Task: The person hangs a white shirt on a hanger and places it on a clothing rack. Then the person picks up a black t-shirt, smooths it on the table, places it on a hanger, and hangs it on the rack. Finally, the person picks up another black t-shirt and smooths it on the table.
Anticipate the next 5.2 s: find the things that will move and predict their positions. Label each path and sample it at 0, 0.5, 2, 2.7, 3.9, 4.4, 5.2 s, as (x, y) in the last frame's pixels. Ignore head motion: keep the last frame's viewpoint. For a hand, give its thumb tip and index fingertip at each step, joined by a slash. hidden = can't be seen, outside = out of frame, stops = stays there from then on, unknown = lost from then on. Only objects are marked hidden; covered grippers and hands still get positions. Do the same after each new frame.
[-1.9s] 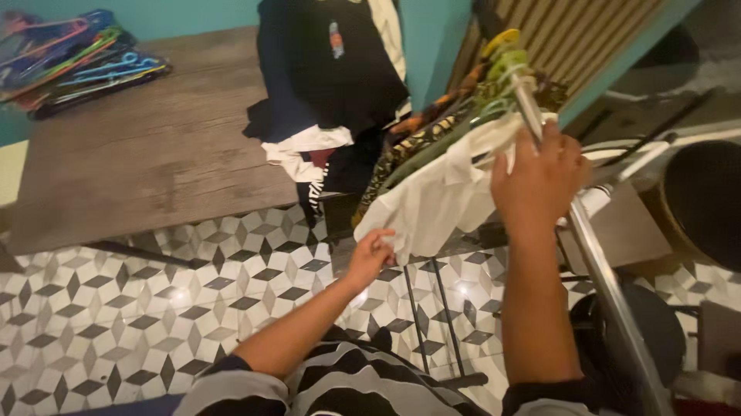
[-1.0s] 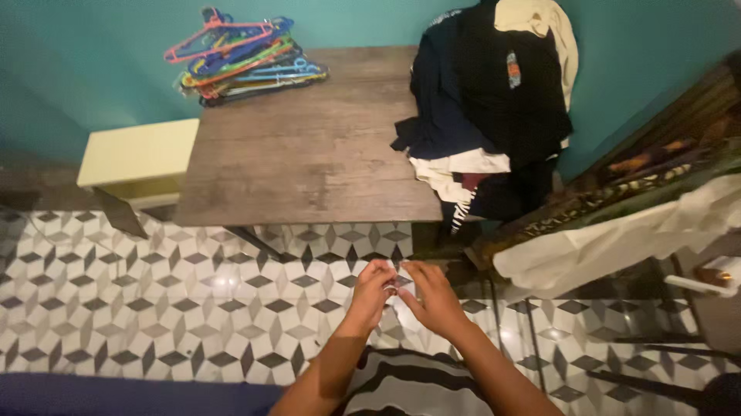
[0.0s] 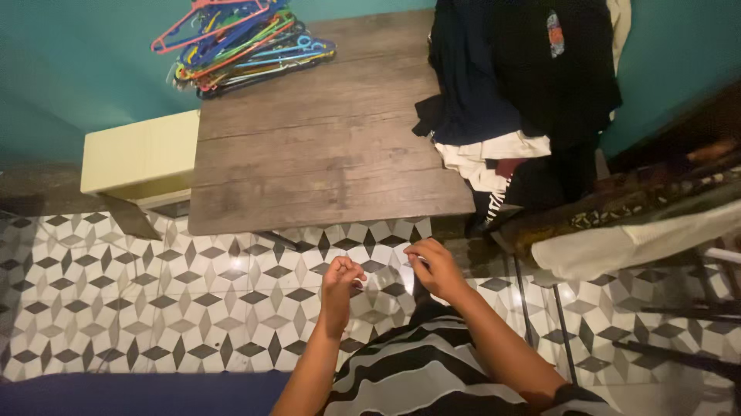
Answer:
black t-shirt with green logo: (556, 64) (556, 64) (556, 64) (556, 64) (517, 22) (494, 45) (465, 87)
left hand: (355, 270)/(351, 272) (400, 180)/(397, 181) (393, 192)/(401, 166) (398, 184)/(390, 168) (418, 133)/(410, 136) (453, 71)/(456, 73) (403, 111)/(414, 107)
right hand: (411, 259)/(408, 254) (456, 145)/(454, 140) (477, 110)/(500, 95) (508, 6)/outside outside (463, 49)/(476, 46) (511, 55)/(532, 29)

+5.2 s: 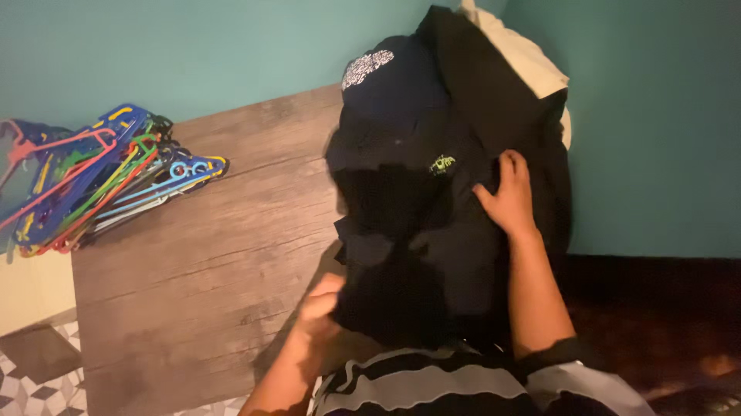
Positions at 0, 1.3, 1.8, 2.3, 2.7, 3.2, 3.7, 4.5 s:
black t-shirt with green logo: (423, 225) (297, 285) (320, 282) (340, 267) (346, 267) (357, 287) (367, 327) (372, 328)
left hand: (345, 294)/(359, 282) (281, 293)/(284, 298) (325, 300)/(323, 294) (324, 271)/(323, 262) (350, 305)/(349, 297) (328, 288)/(328, 276) (332, 340)/(310, 323) (253, 340)/(246, 338)
right hand: (476, 185)/(502, 152) (536, 119)/(574, 78) (438, 239)/(439, 238) (389, 290)/(388, 262) (379, 296)/(369, 282) (413, 287)/(411, 279) (416, 295)/(421, 297) (479, 296)/(485, 292)

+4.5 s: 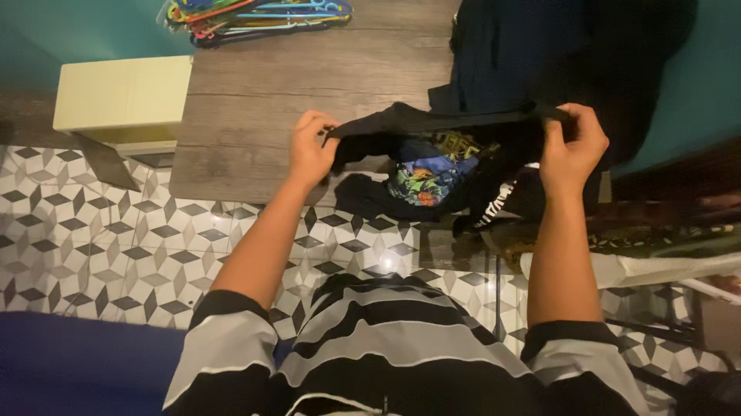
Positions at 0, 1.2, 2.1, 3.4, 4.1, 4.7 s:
black t-shirt with green logo: (434, 159) (411, 196) (425, 199) (380, 190) (377, 189) (375, 180)
left hand: (336, 133)/(335, 125) (401, 206)/(395, 200) (374, 177)/(376, 170) (299, 161)/(296, 164) (299, 152)/(288, 159) (303, 137)/(297, 136)
right hand: (552, 117)/(559, 111) (397, 174)/(403, 188) (480, 181)/(485, 156) (481, 174)/(484, 167) (463, 168)/(465, 171) (460, 153)/(468, 152)

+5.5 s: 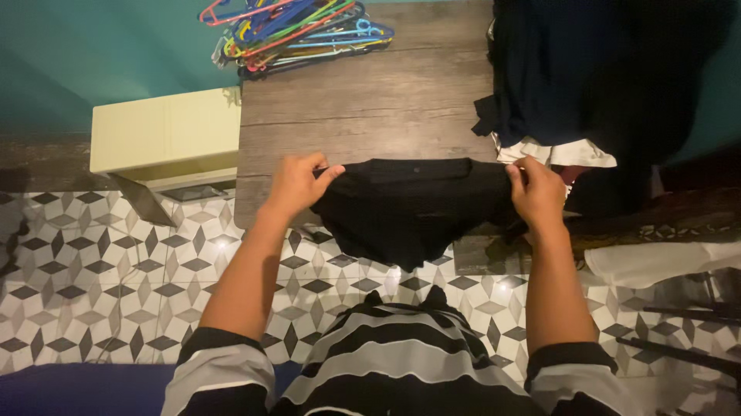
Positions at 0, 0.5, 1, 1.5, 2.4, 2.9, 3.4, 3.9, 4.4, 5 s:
black t-shirt with green logo: (411, 208) (414, 207) (408, 224) (405, 204) (387, 173) (384, 188) (385, 172) (396, 156) stops
left hand: (339, 169)/(321, 172) (324, 181)/(321, 179) (326, 203)/(318, 198) (295, 186)/(291, 177) (286, 100)/(285, 105) (298, 118)/(296, 122) (329, 206)/(324, 216) (331, 223)/(325, 228) (305, 215)/(304, 215) (329, 237)/(318, 252)
right hand: (510, 166)/(517, 167) (528, 171)/(528, 162) (530, 185)/(531, 184) (531, 178)/(535, 181) (463, 84)/(477, 88) (437, 93)/(450, 92) (451, 189)/(460, 180) (484, 220)/(490, 225) (493, 212)/(499, 215) (462, 237)/(464, 243)

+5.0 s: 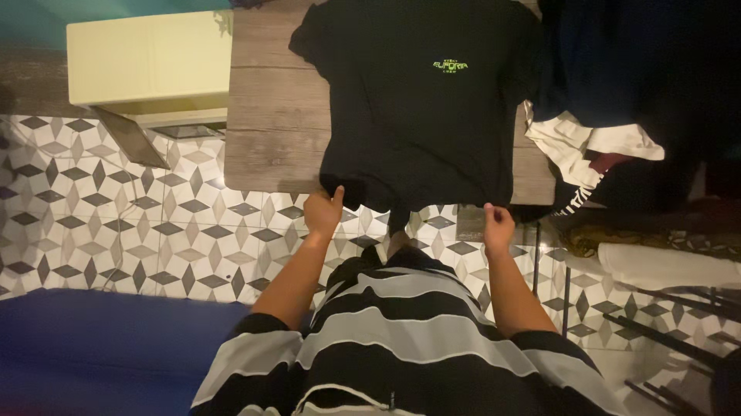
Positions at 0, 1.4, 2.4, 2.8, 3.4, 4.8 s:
black t-shirt with green logo: (419, 104) (406, 101) (406, 101) (398, 114) (407, 133) (373, 195)
left hand: (343, 189)/(331, 204) (305, 181)/(300, 182) (295, 125)/(287, 125) (319, 77)/(314, 52) (332, 114)/(328, 105) (349, 218)/(345, 215)
right hand: (486, 198)/(487, 204) (491, 210)/(493, 211) (492, 161)/(498, 155) (463, 70)/(469, 50) (490, 106)/(497, 95) (448, 225)/(450, 225)

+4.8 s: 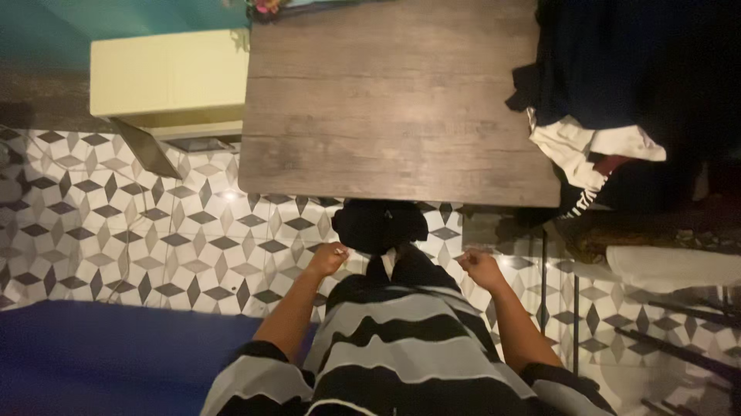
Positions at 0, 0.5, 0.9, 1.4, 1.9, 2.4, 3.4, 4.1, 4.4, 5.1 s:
black t-shirt with green logo: (380, 225) (368, 260) (364, 254) (432, 247) (430, 185) (422, 179) (421, 180) (421, 171) (422, 197) (436, 204)
left hand: (356, 248)/(352, 245) (362, 230)/(342, 234) (391, 243)/(390, 246) (403, 215)/(393, 190) (383, 185)/(388, 157) (350, 168)/(344, 152) (382, 137)/(379, 137) (344, 112)/(323, 109) (332, 156)/(316, 160) (322, 172)/(310, 173)
right hand: (455, 256)/(457, 255) (442, 241)/(443, 238) (432, 234)/(435, 232) (431, 236)/(426, 213) (497, 173)/(518, 162) (497, 167)/(525, 151) (502, 171)/(516, 135) (540, 145)/(544, 138) (540, 171)/(545, 168) (569, 183)/(578, 180)

